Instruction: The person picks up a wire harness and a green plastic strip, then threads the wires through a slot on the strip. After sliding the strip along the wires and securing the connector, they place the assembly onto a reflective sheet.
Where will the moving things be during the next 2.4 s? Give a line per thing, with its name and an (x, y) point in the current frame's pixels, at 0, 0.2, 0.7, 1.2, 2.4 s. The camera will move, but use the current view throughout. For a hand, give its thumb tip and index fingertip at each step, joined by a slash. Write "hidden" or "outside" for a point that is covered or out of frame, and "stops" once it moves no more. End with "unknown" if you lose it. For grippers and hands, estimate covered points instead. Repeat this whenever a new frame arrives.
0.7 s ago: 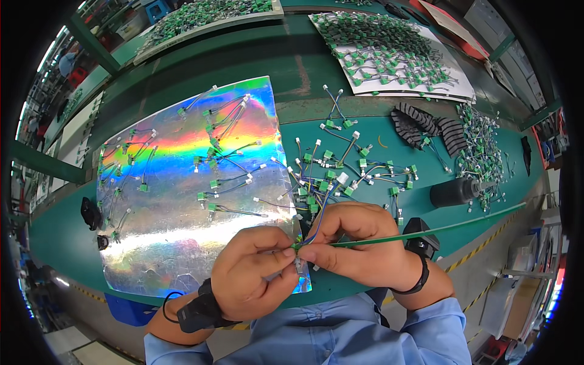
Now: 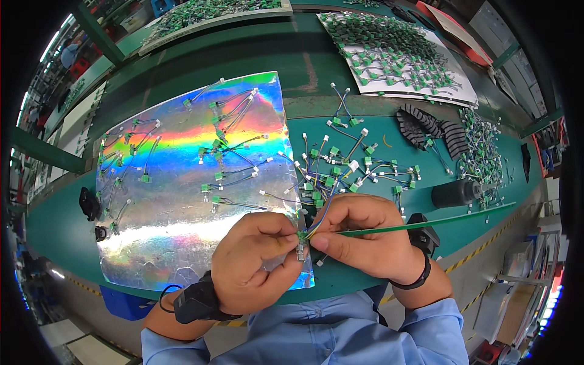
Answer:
long green plastic strip: (415, 225) (419, 224) (408, 222) (386, 210) (416, 210)
wire harness with small green board and white connectors: (306, 235) (311, 236) (324, 229) (311, 229) (320, 231)
left hand: (296, 257)/(294, 240) (299, 258)/(300, 242) (317, 236)/(320, 232) (302, 242)/(303, 237) (314, 233)/(311, 230)
right hand: (318, 245)/(325, 239) (319, 245)/(327, 242) (341, 290)/(349, 280) (319, 242)/(326, 235) (319, 240)/(329, 236)

